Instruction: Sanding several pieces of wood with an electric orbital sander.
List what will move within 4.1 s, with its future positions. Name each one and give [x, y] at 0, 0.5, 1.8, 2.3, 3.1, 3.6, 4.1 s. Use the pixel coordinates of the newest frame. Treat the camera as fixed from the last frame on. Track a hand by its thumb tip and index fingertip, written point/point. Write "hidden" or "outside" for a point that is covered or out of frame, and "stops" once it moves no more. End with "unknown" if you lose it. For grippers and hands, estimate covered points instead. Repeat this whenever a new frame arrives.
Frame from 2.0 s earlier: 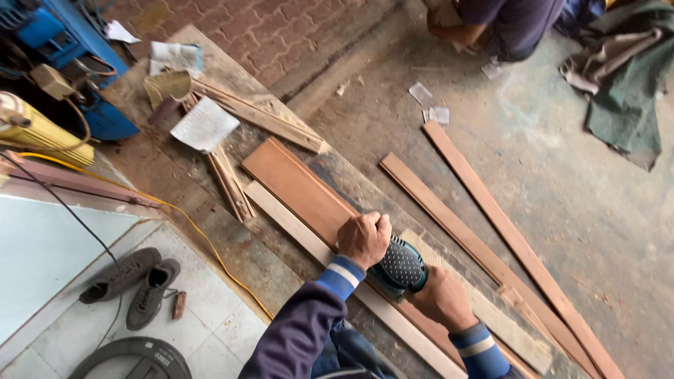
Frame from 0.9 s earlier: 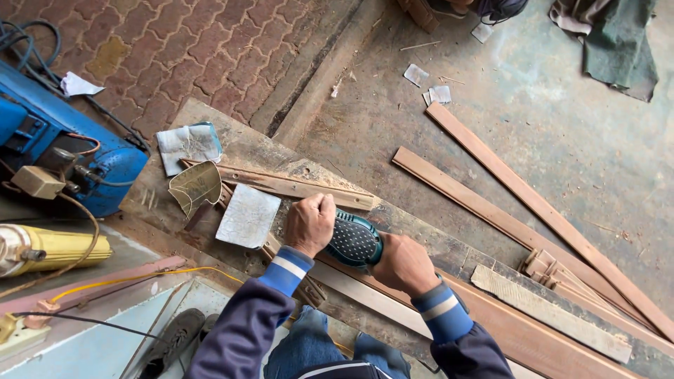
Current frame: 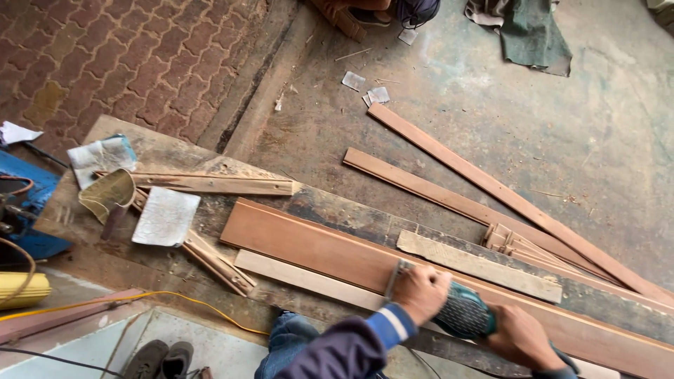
teal and black electric orbital sander: [460, 313] [488, 316] [380, 271] [327, 256] [257, 244] [359, 273] [470, 308]
left hand: [444, 273]/[438, 291] [466, 273]/[463, 291] [350, 230]/[350, 251] [296, 217]/[299, 239] [232, 201]/[233, 225] [334, 229]/[329, 253] [457, 270]/[446, 290]
right hand: [476, 335]/[478, 309] [500, 334]/[504, 319] [395, 290]/[402, 272] [338, 274]/[348, 259] [289, 256]/[290, 246] [375, 292]/[383, 277] [484, 329]/[491, 316]

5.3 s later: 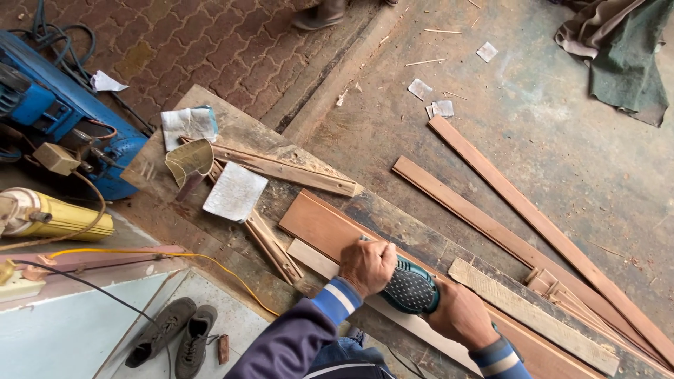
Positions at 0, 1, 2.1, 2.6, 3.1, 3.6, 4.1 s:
teal and black electric orbital sander: [409, 288] [312, 224] [364, 249] [483, 309] outside [577, 375] [511, 322]
left hand: [390, 243]/[383, 262] [301, 183]/[300, 195] [356, 206]/[337, 225] [484, 267]/[469, 271] [621, 355]/[597, 357] [588, 340]/[568, 351] [511, 283]/[499, 294]
right hand: [418, 309]/[427, 295] [340, 251]/[345, 245] [394, 277]/[392, 271] [506, 333]/[497, 318] outside outside/[580, 375] [519, 344]/[519, 326]

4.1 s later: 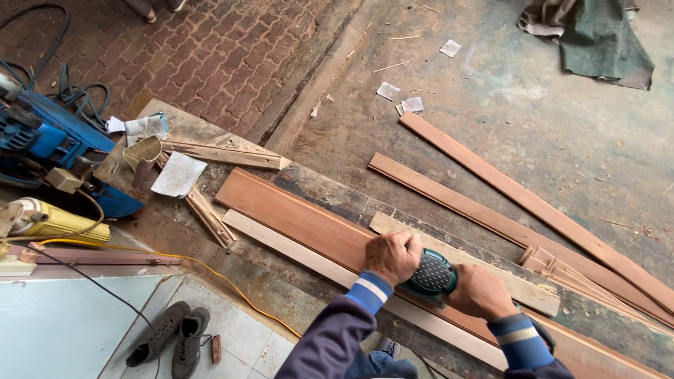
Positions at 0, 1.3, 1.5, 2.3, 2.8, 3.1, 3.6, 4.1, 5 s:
teal and black electric orbital sander: [430, 274] [388, 245] [390, 247] [375, 246] [463, 291] [480, 300] [439, 288] [375, 261] [285, 217]
left hand: [415, 232]/[411, 247] [374, 202]/[368, 221] [375, 203]/[369, 222] [358, 206]/[353, 225] [443, 248]/[439, 263] [459, 258]/[454, 270] [419, 245]/[414, 257] [359, 221]/[355, 234] [269, 180]/[268, 193]
right hand: [446, 297]/[450, 281] [403, 268]/[410, 256] [406, 268]/[418, 257] [388, 270]/[398, 255] [474, 314]/[483, 300] [491, 323]/[503, 313] [450, 309]/[458, 290] [386, 280]/[393, 263] [296, 236]/[310, 220]

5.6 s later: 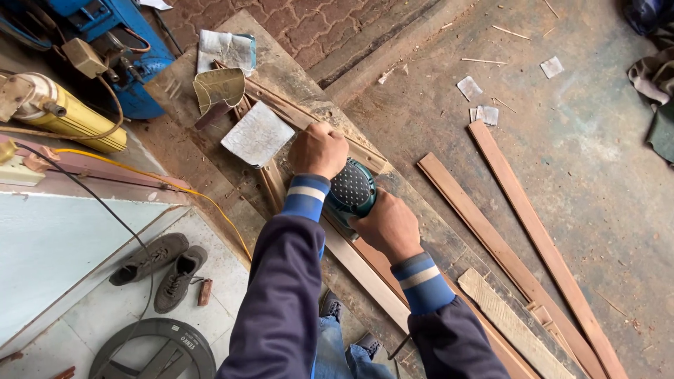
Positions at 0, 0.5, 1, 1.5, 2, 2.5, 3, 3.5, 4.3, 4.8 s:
teal and black electric orbital sander: [350, 188] [326, 185] [389, 219] [453, 288] [471, 316] [428, 281] [366, 224] [331, 195] [442, 311] outside
left hand: [333, 132]/[335, 143] [307, 130]/[307, 140] [373, 157]/[371, 164] [445, 231]/[437, 253] [469, 262]/[455, 269] [421, 226]/[413, 237] [356, 169]/[352, 184] [319, 139]/[315, 159] [435, 256]/[425, 263] [534, 357]/outside
right hand: [353, 219]/[371, 200] [336, 216]/[349, 195] [392, 251]/[405, 233] [456, 321]/[467, 304] [472, 344]/[484, 330] [433, 311]/[445, 296] [376, 258]/[389, 245] [341, 224]/[356, 216] [448, 345]/[458, 330] outside

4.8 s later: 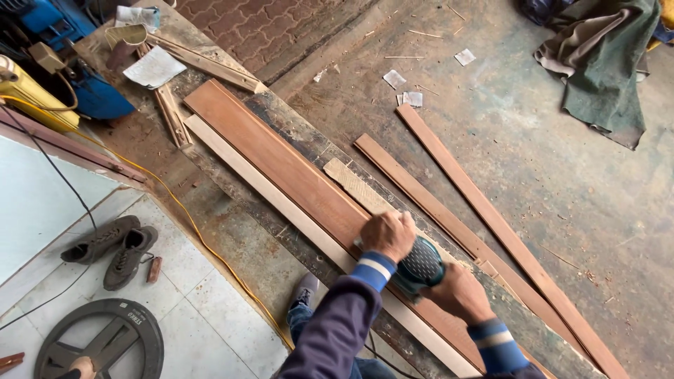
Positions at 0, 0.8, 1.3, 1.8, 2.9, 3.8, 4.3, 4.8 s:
teal and black electric orbital sander: [417, 262] [503, 338] [429, 271] [452, 282] [378, 242] [318, 170] [322, 184] [289, 164]
left hand: [403, 210]/[400, 239] [498, 287]/[485, 306] [419, 225]/[409, 245] [442, 237]/[431, 257] [370, 201]/[361, 219] [309, 125]/[308, 145] [313, 138]/[311, 156] [279, 121]/[279, 140]
right hand: [419, 291]/[431, 279] [503, 364]/[511, 346] [437, 293]/[445, 271] [457, 307]/[465, 294] [387, 264]/[398, 257] [324, 191]/[337, 178] [327, 205]/[341, 197] [296, 184]/[310, 179]

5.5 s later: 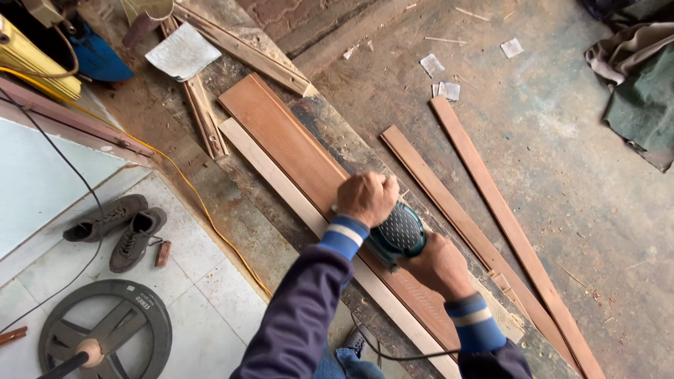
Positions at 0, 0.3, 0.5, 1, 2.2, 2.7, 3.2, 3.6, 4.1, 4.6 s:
teal and black electric orbital sander: [397, 230] [434, 284] [446, 301] [420, 264] [416, 260] [396, 240] [311, 155] [272, 106] [291, 120] [354, 195]
left hand: [390, 174]/[383, 199] [425, 228]/[417, 253] [443, 245]/[432, 262] [414, 209]/[405, 230] [413, 208]/[402, 229] [397, 183]/[389, 202] [313, 101]/[308, 125] [273, 58]/[268, 84] [289, 68]/[285, 94] [351, 134]/[342, 157]
right hand: [399, 258]/[415, 244] [436, 310]/[450, 300] [443, 325]/[456, 318] [420, 292]/[434, 285] [416, 286]/[433, 280] [393, 264]/[409, 260] [314, 176]/[329, 169] [275, 125]/[289, 122] [292, 142]/[308, 130] [355, 223]/[371, 223]

